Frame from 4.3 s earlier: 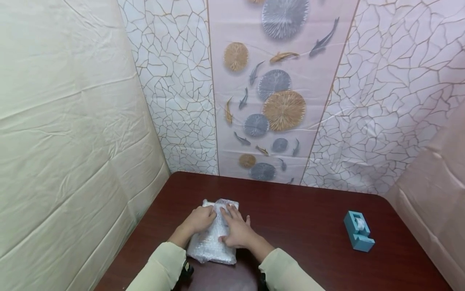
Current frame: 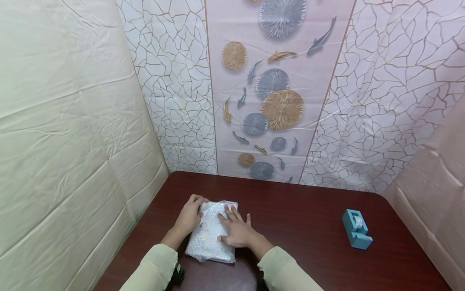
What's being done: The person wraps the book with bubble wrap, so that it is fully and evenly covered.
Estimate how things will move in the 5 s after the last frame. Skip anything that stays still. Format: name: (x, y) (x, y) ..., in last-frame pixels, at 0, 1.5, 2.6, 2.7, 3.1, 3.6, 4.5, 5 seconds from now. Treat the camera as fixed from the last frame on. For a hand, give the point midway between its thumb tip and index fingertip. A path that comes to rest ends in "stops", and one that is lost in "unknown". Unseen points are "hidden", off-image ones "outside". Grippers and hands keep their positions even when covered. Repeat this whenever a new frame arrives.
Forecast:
left hand: (209, 206) (220, 220) stops
right hand: (222, 224) (222, 223) (223, 229) (224, 229) (237, 223) (266, 219) (318, 220) (348, 223)

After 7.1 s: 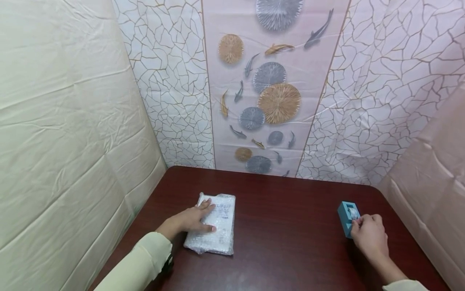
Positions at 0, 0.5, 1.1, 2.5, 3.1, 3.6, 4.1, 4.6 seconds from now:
piece of clear tape: hidden hidden (356, 224) (358, 230) (354, 230) (350, 230) (330, 221) (314, 218)
right hand: (359, 222) (362, 218) (360, 224) (356, 232) (357, 232) (353, 229) (334, 221) (316, 218)

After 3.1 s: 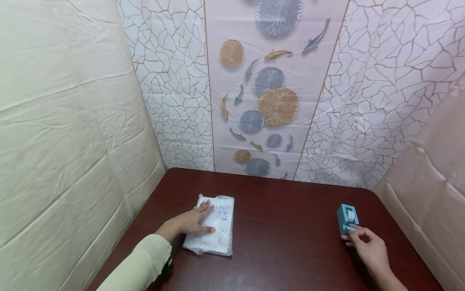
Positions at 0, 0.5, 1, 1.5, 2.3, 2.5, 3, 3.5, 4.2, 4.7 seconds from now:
piece of clear tape: (351, 231) (347, 231) (328, 222) (311, 219) (287, 216) (281, 215) (266, 212) (248, 212) (232, 215) (218, 215)
right hand: (354, 234) (350, 230) (331, 222) (314, 219) (290, 216) (284, 215) (269, 212) (252, 213) (237, 215) (227, 216)

